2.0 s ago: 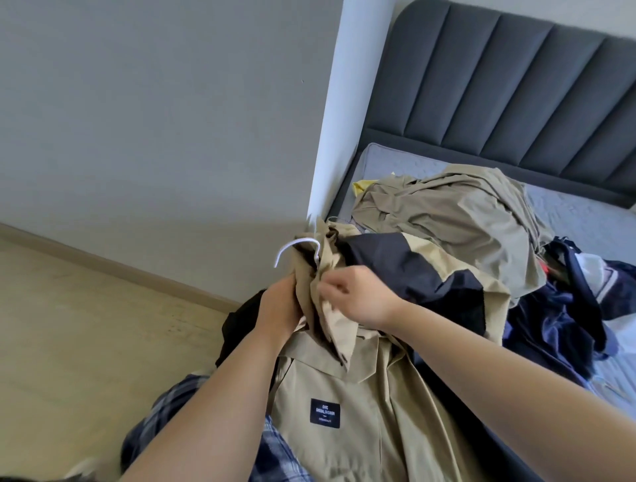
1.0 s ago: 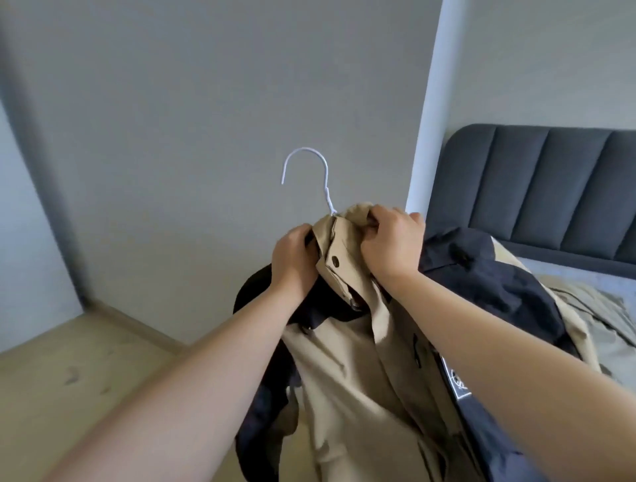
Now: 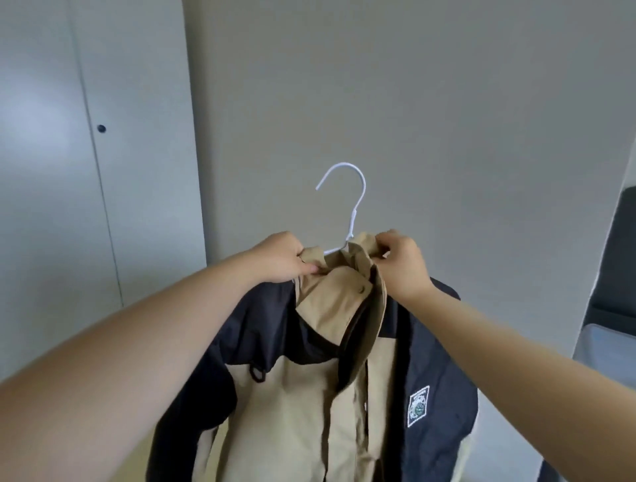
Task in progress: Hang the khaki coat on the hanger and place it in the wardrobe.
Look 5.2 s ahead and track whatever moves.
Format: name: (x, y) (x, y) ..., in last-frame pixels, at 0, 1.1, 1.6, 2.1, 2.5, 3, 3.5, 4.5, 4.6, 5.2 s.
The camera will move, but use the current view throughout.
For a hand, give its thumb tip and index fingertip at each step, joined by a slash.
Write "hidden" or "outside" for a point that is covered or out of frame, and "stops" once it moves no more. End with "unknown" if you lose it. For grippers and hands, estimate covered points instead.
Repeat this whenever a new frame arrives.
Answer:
khaki and black coat: (328, 378) (330, 393) (322, 431) (317, 430) (328, 393) (329, 457) (330, 475) (353, 429) (367, 446) (428, 383)
white wire hanger: (353, 219) (331, 236) (321, 262) (347, 259) (329, 224) (337, 273) (340, 299) (348, 247) (351, 271) (435, 139)
left hand: (317, 268)/(293, 273) (305, 266)/(277, 277) (311, 260)/(304, 283) (328, 290)/(300, 297) (303, 253)/(281, 267) (309, 293)/(288, 309) (310, 319)/(286, 333) (311, 318)/(315, 309) (333, 363)/(336, 361) (349, 188)/(342, 197)
right hand: (373, 253)/(371, 263) (412, 305)/(404, 304) (357, 332)/(354, 341) (423, 294)/(445, 287) (381, 250)/(380, 265) (442, 332)/(424, 332) (433, 324)/(431, 330) (423, 283)/(426, 291) (425, 302)/(425, 308) (547, 210)/(536, 204)

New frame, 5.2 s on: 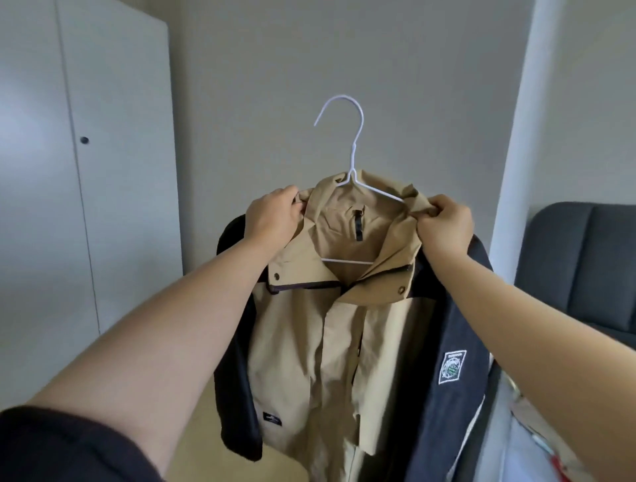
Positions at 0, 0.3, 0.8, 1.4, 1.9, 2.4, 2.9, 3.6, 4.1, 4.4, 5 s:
khaki and black coat: (348, 338) (379, 282) outside outside outside outside outside outside outside outside outside
white wire hanger: (353, 169) outside (358, 243) (353, 447) outside outside outside outside outside outside hidden
left hand: (296, 201)/(290, 207) (299, 36)/(299, 53) (295, 279)/(282, 297) (319, 452)/(313, 470) outside outside outside outside outside outside outside
right hand: (424, 218)/(416, 214) (540, 55)/(521, 45) (450, 285)/(452, 284) outside outside outside outside outside outside outside outside

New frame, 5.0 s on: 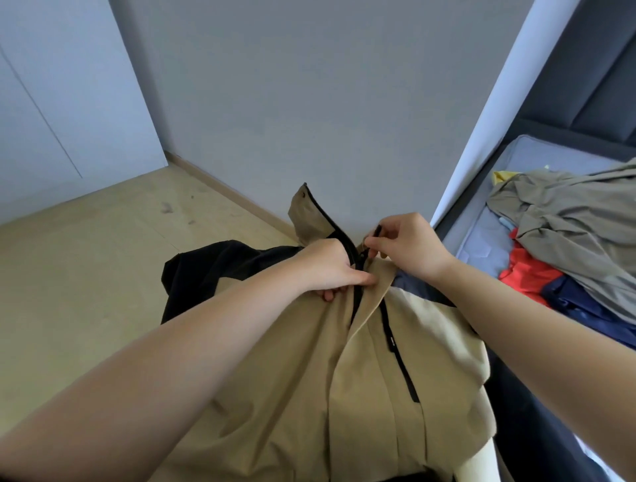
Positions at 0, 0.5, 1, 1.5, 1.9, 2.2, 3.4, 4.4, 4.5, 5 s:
khaki and black coat: (333, 353) (333, 346) (336, 341) (334, 334) (335, 324) (338, 326) (327, 322) outside outside (311, 62)
white wire hanger: hidden hidden hidden hidden hidden hidden (338, 192) outside outside outside
left hand: (373, 274)/(343, 283) (361, 280)/(342, 284) (357, 260)/(348, 270) (359, 253)/(341, 265) (362, 236)/(353, 243) (360, 242)/(346, 249) (348, 235)/(336, 247) outside outside outside
right hand: (367, 239)/(373, 250) (367, 228)/(369, 238) (361, 233)/(365, 239) (376, 198)/(375, 206) (382, 203)/(381, 211) (384, 198)/(388, 204) (385, 237)/(403, 245) outside outside outside

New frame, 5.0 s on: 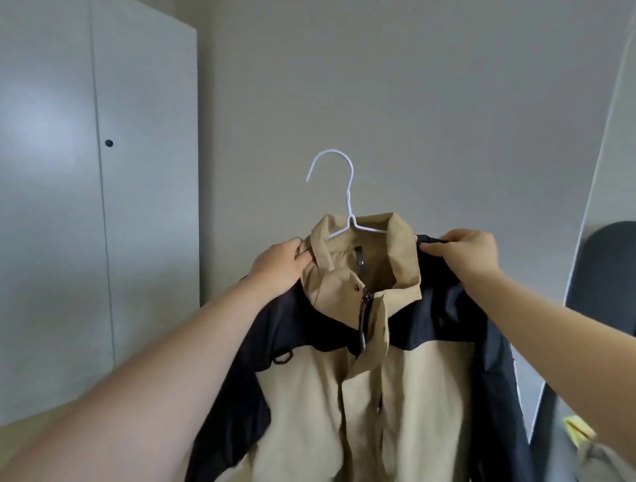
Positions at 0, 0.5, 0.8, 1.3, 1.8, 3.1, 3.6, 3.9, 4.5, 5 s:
khaki and black coat: (358, 373) (352, 404) (341, 396) (314, 431) (320, 476) (230, 374) (177, 212) (124, 190) outside outside
white wire hanger: (351, 214) (338, 236) (341, 235) (356, 269) (344, 285) (249, 281) (160, 170) (106, 135) outside outside
left hand: (309, 251)/(304, 257) (313, 270)/(308, 284) (316, 263)/(304, 269) (302, 295)/(286, 300) (287, 320)/(285, 319) (203, 304)/(203, 307) (155, 170)/(169, 158) (109, 114)/(111, 113) outside/(4, 131) outside
right hand: (420, 247)/(432, 250) (364, 303)/(379, 305) (433, 271)/(421, 243) (389, 301)/(394, 276) (396, 336)/(386, 332) (284, 311)/(276, 301) (191, 199)/(195, 198) (123, 167)/(141, 171) (32, 167)/(33, 178) outside

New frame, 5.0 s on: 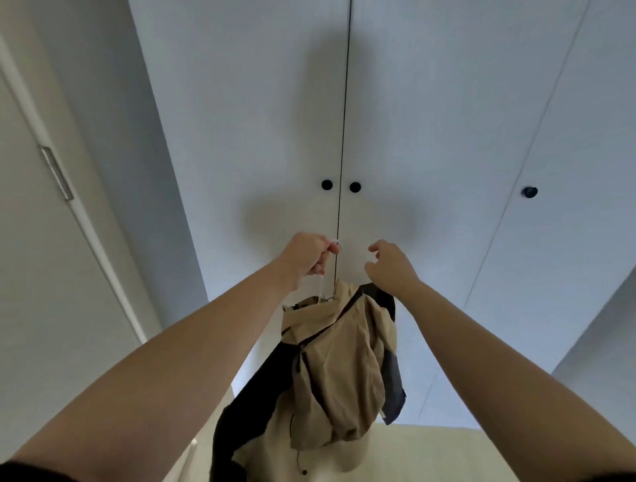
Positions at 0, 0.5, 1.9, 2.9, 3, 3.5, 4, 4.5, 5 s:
khaki and black coat: (313, 378) (268, 307) outside outside outside (384, 470) (415, 379) (400, 357) (381, 365)
white wire hanger: (322, 280) (283, 243) (442, 390) (434, 395) (419, 392) (408, 345) (426, 261) (419, 245) (412, 263)
white wardrobe door with black knob, right-hinged: (432, 189) (418, 184) (596, 237) (593, 263) stops
white wardrobe door with black knob, left-hinged: (258, 169) (258, 169) (258, 169) (258, 169) (258, 169) (258, 169) (258, 169) (258, 169) (271, 187)
left hand: (325, 242)/(337, 253) (299, 219)/(298, 230) (453, 346)/(459, 364) (435, 342)/(453, 354) (422, 339)/(437, 349) (410, 292)/(426, 290) (437, 236)/(445, 231) (357, 243)/(367, 229) (327, 246)/(332, 247)
right hand: (368, 263)/(369, 246) (352, 203)/(353, 186) outside (476, 454)/(473, 416) (453, 444)/(453, 408) (420, 394)/(415, 397) (441, 326)/(437, 325) (432, 299)/(423, 297) (409, 314)/(401, 312)

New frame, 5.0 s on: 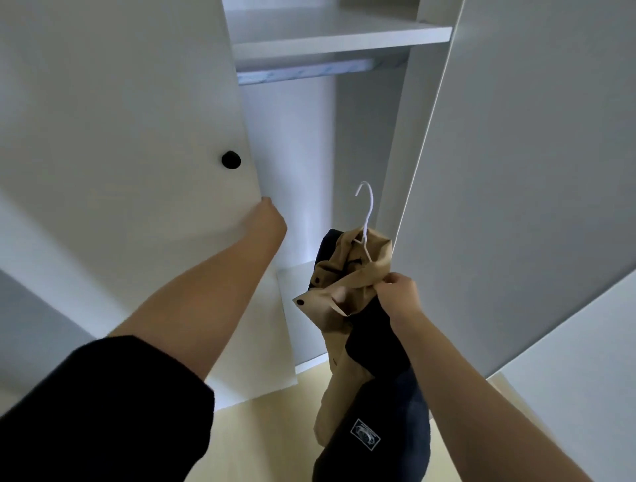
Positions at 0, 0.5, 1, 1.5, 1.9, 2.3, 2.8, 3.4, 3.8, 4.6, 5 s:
khaki and black coat: (368, 353) (379, 446) outside outside outside outside outside (240, 318) (170, 262) (123, 244) (124, 238)
white wire hanger: (367, 224) (338, 306) (272, 410) outside outside outside (267, 325) (208, 187) (128, 128) (61, 127) (68, 133)
white wardrobe door with black knob, left-hinged: (134, 169) (73, 259) outside outside outside outside stops
left hand: (254, 230)/(261, 227) (231, 352)/(237, 346) outside outside outside outside (222, 447)/(211, 470) (188, 255)/(179, 283) (121, 197)/(115, 217) (84, 189)/(97, 208) (102, 209)/(87, 199)
right hand: (378, 284)/(369, 284) (360, 353)/(349, 361) (310, 460)/(288, 474) outside outside outside (242, 384)/(232, 381) (226, 237)/(219, 235) (159, 200)/(159, 206) (140, 199)/(146, 204) (164, 197)/(157, 193)

